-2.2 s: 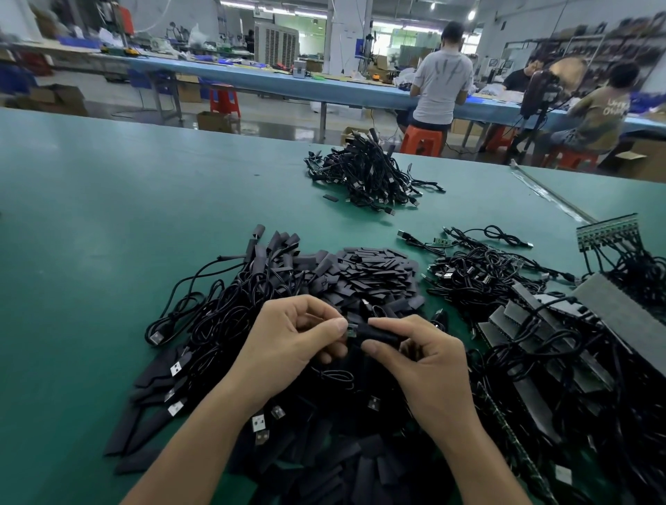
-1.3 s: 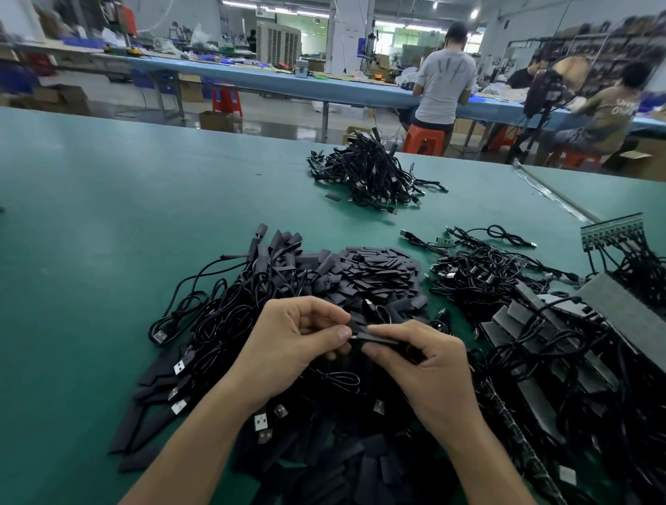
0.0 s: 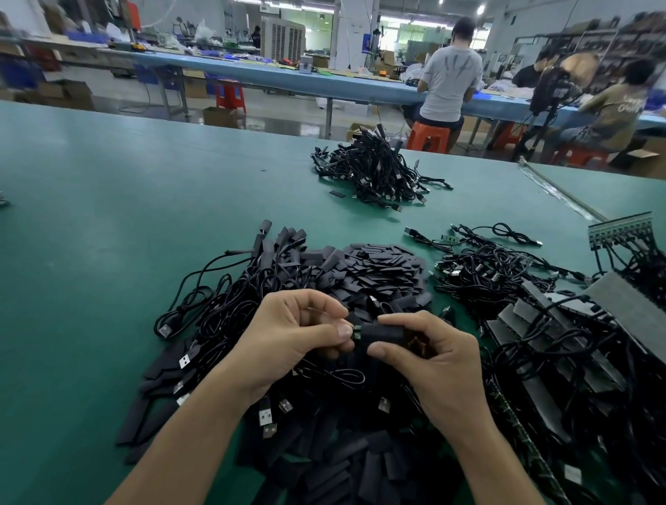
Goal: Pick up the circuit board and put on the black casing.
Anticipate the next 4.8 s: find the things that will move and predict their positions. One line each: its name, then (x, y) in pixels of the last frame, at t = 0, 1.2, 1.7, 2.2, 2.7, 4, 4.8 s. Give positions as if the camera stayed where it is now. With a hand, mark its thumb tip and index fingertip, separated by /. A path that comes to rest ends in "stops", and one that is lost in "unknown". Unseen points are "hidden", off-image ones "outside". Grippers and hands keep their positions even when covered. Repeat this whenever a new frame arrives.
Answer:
small green circuit board with cable: (356, 332) (353, 316) (356, 329) (357, 341) (358, 340) (341, 293) hidden
black casing sleeve: (382, 334) (373, 310) (380, 332) (384, 344) (383, 345) (359, 287) hidden
left hand: (352, 336)/(346, 319) (347, 322)/(330, 320) (347, 329)/(335, 317) (347, 341)/(337, 325) (345, 342)/(333, 325) (336, 295)/(316, 296) (385, 313)/(385, 306)
right hand: (365, 350)/(377, 316) (369, 323)/(386, 294) (367, 348)/(375, 319) (365, 356)/(365, 328) (360, 353)/(364, 328) (381, 319)/(379, 304) (436, 318)/(417, 306)

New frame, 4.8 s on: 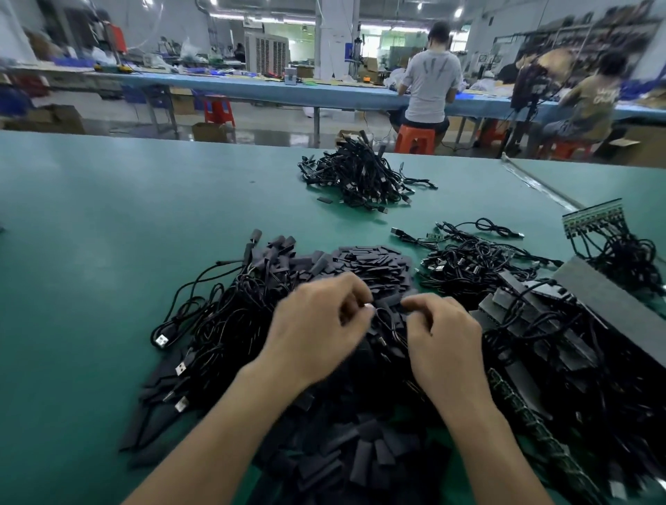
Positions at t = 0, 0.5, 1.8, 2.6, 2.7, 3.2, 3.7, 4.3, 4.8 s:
green circuit board strip with cables: (541, 432) hidden (390, 335) (390, 347) (433, 346) (451, 363) (473, 384) stops
small green circuit board with cable: hidden hidden (385, 310) (354, 307) (320, 275) (342, 294) (337, 292) (326, 291) (339, 306)
left hand: (370, 307)/(369, 301) (375, 342)/(378, 335) (377, 313)/(380, 314) (358, 301)/(362, 316) (327, 278)/(337, 290) (338, 302)/(349, 287) (327, 297)/(335, 295) (326, 300)/(328, 280) (324, 310)/(340, 291)
right hand: (419, 309)/(401, 300) (459, 390)/(438, 355) (393, 314)/(381, 313) (390, 326)/(389, 334) (424, 320)/(430, 314) (414, 313)/(392, 302) (393, 301)/(392, 312) (382, 320)/(370, 315) (377, 352)/(371, 337)

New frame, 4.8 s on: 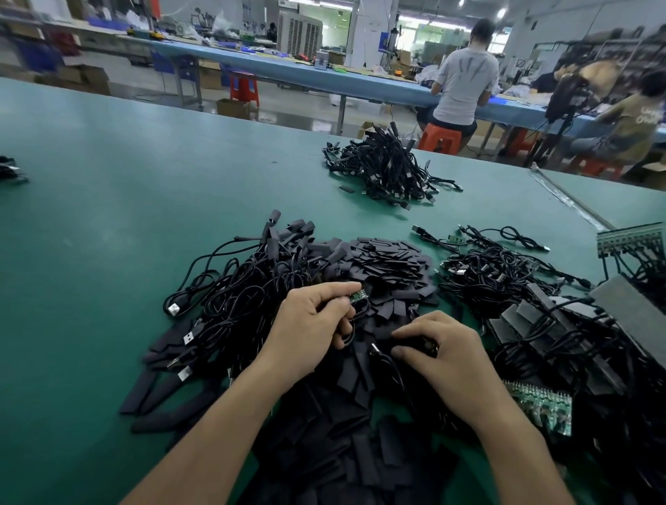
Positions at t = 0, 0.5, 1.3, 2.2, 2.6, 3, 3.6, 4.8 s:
small green circuit board with cable: (358, 298) (360, 292) (380, 314) (371, 308) (367, 300) (366, 305) (351, 286) (366, 312)
left hand: (342, 300)/(361, 283) (353, 304)/(361, 292) (377, 326)/(380, 314) (367, 322)/(366, 313) (362, 312)/(366, 302) (352, 306)/(363, 284) (344, 295)/(354, 295) (363, 314)/(367, 313)
right hand: (391, 350)/(388, 334) (400, 325)/(397, 328) (389, 332)/(388, 316) (386, 318)/(376, 313) (380, 316)/(388, 293) (406, 308)/(400, 305) (415, 308)/(403, 286) (362, 337)/(366, 307)

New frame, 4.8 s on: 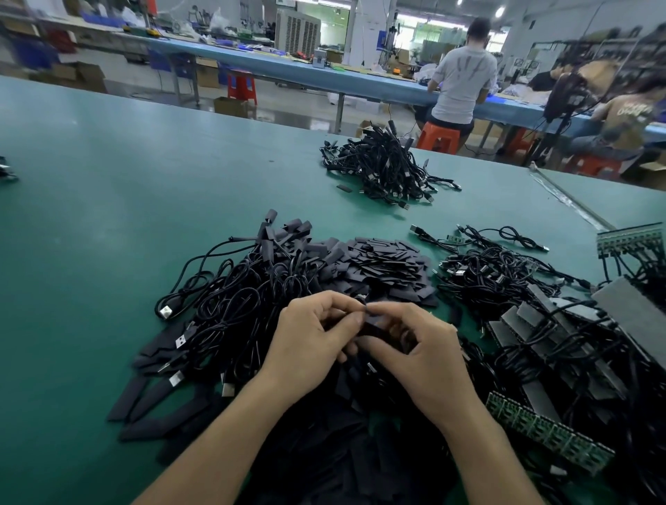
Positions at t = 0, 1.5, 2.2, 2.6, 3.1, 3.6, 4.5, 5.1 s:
small green circuit board with cable: (363, 314) (353, 294) (350, 294) (356, 298) (355, 314) (364, 307) (370, 317) (369, 318)
black casing sleeve: hidden hidden (389, 311) (376, 311) (381, 326) (379, 320) (391, 320) (392, 325)
left hand: (360, 317)/(364, 315) (344, 303)/(348, 300) (342, 303)/(344, 298) (347, 304)/(362, 291) (367, 324)/(367, 304) (355, 307)/(366, 297) (358, 318)/(368, 311) (356, 318)/(366, 314)
right hand: (359, 340)/(363, 310) (350, 289)/(359, 287) (379, 308)/(386, 310) (381, 320)/(381, 306) (363, 339)/(362, 314) (370, 330)/(365, 307) (384, 329)/(379, 306) (384, 332)/(376, 308)

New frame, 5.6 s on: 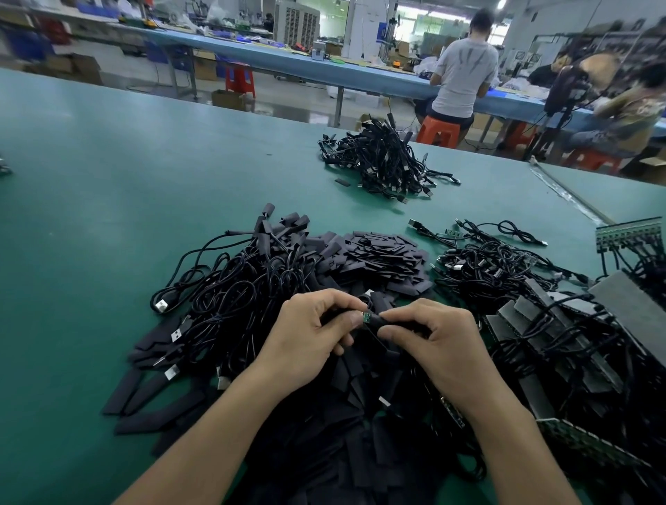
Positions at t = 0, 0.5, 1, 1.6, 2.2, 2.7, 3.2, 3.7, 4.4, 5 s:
small green circuit board with cable: (367, 318) (365, 307) (364, 304) (364, 313) (363, 318) (361, 318) (357, 304) (354, 305) (303, 208) hidden
black casing sleeve: (393, 325) (391, 309) (393, 309) (389, 317) (389, 321) (384, 320) (376, 298) (370, 302) (314, 208) hidden
left hand: (356, 316)/(367, 312) (354, 305)/(357, 295) (350, 304)/(351, 292) (353, 313)/(362, 303) (355, 320)/(353, 301) (355, 318)/(355, 298) (355, 309)/(341, 291) (351, 308)/(340, 295) (299, 191)/(296, 198) (311, 243)/(289, 264)
right hand: (379, 334)/(378, 318) (383, 319)/(382, 300) (376, 324)/(382, 295) (375, 329)/(377, 305) (374, 329)/(377, 306) (368, 330)/(373, 308) (377, 302)/(393, 285) (381, 302)/(387, 299) (421, 268)/(414, 273) (460, 304)/(476, 342)

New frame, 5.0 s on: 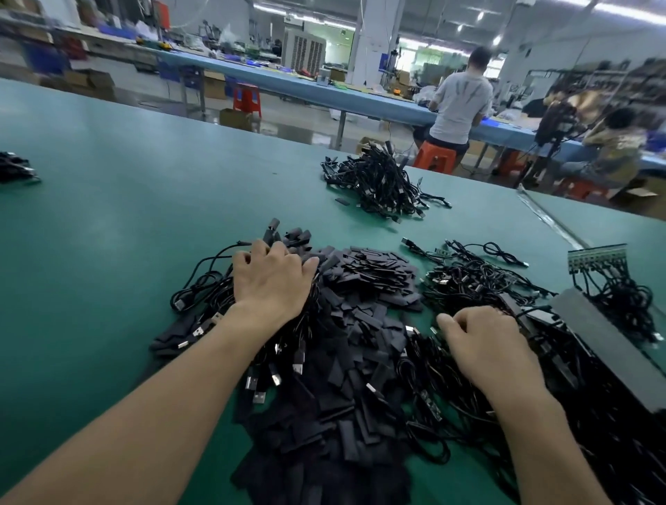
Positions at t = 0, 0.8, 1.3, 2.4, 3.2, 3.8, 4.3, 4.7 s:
small green circuit board with cable: hidden hidden hidden (377, 318) (371, 327) (315, 248) (241, 222) (350, 245)
left hand: (312, 255)/(291, 273) (312, 265)/(295, 262) (411, 334)/(410, 303) (384, 315)/(380, 315) (378, 315)/(377, 319) (319, 246)/(327, 260) (235, 227)/(243, 205) (325, 249)/(339, 253)
right hand: (441, 312)/(454, 345) (503, 299)/(465, 337) (421, 257)/(392, 296) (385, 319)/(387, 312) (370, 333)/(375, 315) (425, 319)/(451, 285) (418, 351)/(407, 330) (400, 309)/(401, 280)

